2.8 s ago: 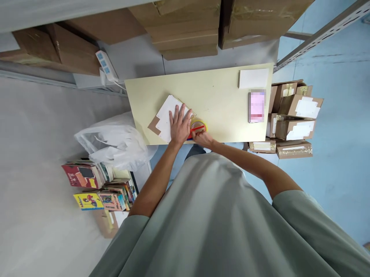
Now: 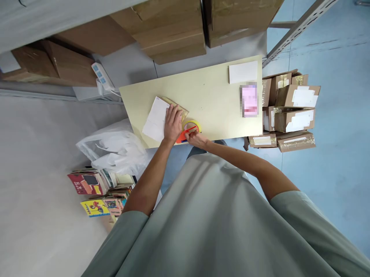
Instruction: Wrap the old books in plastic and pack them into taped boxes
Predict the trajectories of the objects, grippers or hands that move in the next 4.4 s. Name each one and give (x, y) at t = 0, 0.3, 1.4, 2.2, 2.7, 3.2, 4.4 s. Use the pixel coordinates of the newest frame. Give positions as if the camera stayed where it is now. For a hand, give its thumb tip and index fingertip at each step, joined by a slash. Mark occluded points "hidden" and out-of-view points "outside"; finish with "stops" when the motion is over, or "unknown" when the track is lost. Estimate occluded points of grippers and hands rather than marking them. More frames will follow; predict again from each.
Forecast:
small taped cardboard box: (164, 122) (164, 121) (162, 122) (156, 127) (143, 132) (143, 132) (162, 110)
orange and blue tape dispenser: (188, 132) (218, 109) (194, 99) (198, 93) outside outside outside
left hand: (183, 117)/(185, 111) (185, 117)/(183, 110) (183, 117)/(184, 111) (181, 123)/(182, 110) outside (133, 87)/(135, 78) (160, 116)/(158, 111)
right hand: (192, 137)/(189, 135) (215, 117)/(218, 110) (191, 105)/(192, 107) (190, 97)/(202, 95) outside (137, 42)/(151, 28) (186, 105)/(189, 103)

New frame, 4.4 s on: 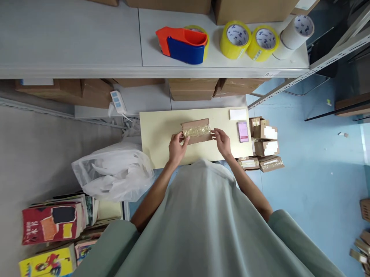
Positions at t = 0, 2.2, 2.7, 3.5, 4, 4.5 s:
small taped cardboard box: (197, 132) (185, 138) (210, 128) (210, 132) stops
left hand: (188, 136)/(185, 133) (172, 141)/(169, 150) (195, 141)/(195, 143) (227, 118)/(225, 111) (225, 121)/(227, 118) (226, 122)/(228, 118)
right hand: (216, 129)/(212, 129) (202, 135)/(203, 134) (225, 137)/(225, 138) (243, 116)/(241, 116) (240, 116)/(238, 116) (239, 115)/(238, 116)

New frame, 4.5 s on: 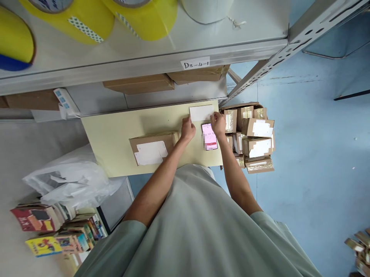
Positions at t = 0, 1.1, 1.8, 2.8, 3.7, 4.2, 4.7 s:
white adhesive label: (201, 113) (201, 113) (222, 109) (234, 126) (136, 177) (65, 201) (5, 217)
left hand: (191, 124)/(195, 118) (194, 118)/(194, 119) (207, 118)/(211, 107) (217, 119)/(216, 125) (114, 170)/(141, 163) (29, 226)/(52, 223) outside
right hand: (211, 114)/(211, 114) (196, 122)/(197, 110) (232, 104)/(229, 105) (232, 136)/(228, 134) (149, 179)/(145, 181) (100, 193)/(92, 190) (55, 205)/(51, 199)

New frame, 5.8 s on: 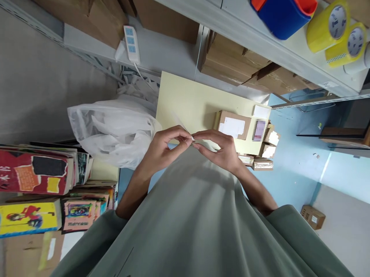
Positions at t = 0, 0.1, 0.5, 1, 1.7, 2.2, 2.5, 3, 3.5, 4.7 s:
white adhesive label: (184, 129) (174, 124) (175, 126) (206, 135) (215, 129) (236, 130) (243, 131) (247, 132) (245, 132) (230, 127)
left hand: (192, 140)/(192, 144) (192, 142)/(193, 146) (192, 148)/(193, 151) (164, 130)/(166, 131) (154, 76)/(144, 78) (241, 139)/(231, 135) (243, 129)/(231, 127) (248, 130)/(237, 129) (243, 131)/(233, 130) (223, 122)/(221, 122)
right hand: (193, 145)/(190, 141) (191, 146)/(190, 143) (197, 145)/(193, 148) (223, 135)/(222, 136) (227, 134)/(226, 136) (242, 130)/(236, 133) (255, 131)/(246, 132) (256, 134)/(249, 137) (253, 134)/(249, 138) (239, 126)/(237, 129)

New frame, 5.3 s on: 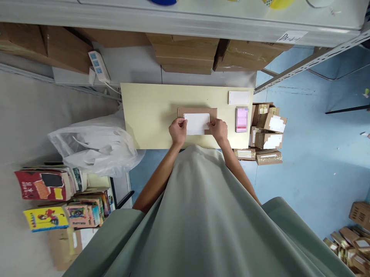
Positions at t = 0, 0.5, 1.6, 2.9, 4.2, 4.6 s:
small taped cardboard box: (197, 120) (197, 120) (197, 120) (196, 121) (211, 151) (211, 155)
left hand: (186, 120)/(185, 121) (186, 120)/(185, 120) (186, 125)/(186, 118) (183, 130)/(180, 125) unknown
right hand: (209, 124)/(209, 128) (203, 122)/(202, 124) (186, 114)/(193, 121) (184, 117)/(188, 121) (229, 159)/(227, 149) (228, 161)/(229, 150)

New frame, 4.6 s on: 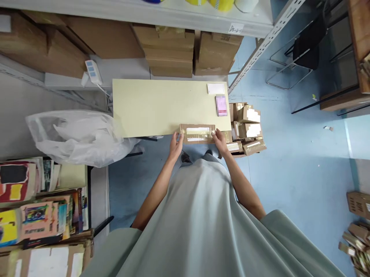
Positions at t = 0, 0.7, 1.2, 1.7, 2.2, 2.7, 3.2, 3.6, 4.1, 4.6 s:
small taped cardboard box: (197, 134) (233, 147) (241, 152) (242, 150) (242, 132) (242, 131) (242, 131) (242, 131) hidden hidden
left hand: (183, 132)/(181, 132) (232, 144)/(228, 145) (242, 149)/(238, 149) (247, 144)/(241, 144) (254, 120)/(249, 118) (245, 138)/(242, 138) (238, 138)/(234, 138) (170, 170)/(179, 169) (66, 241)/(96, 244) outside/(18, 249)
right hand: (211, 130)/(213, 128) (249, 144)/(246, 145) (258, 149)/(254, 152) (258, 149)/(254, 151) (251, 142)/(250, 144) (249, 144)/(248, 147) (242, 138)/(240, 139) (191, 153)/(194, 153) (94, 203)/(109, 196) (25, 211)/(51, 200)

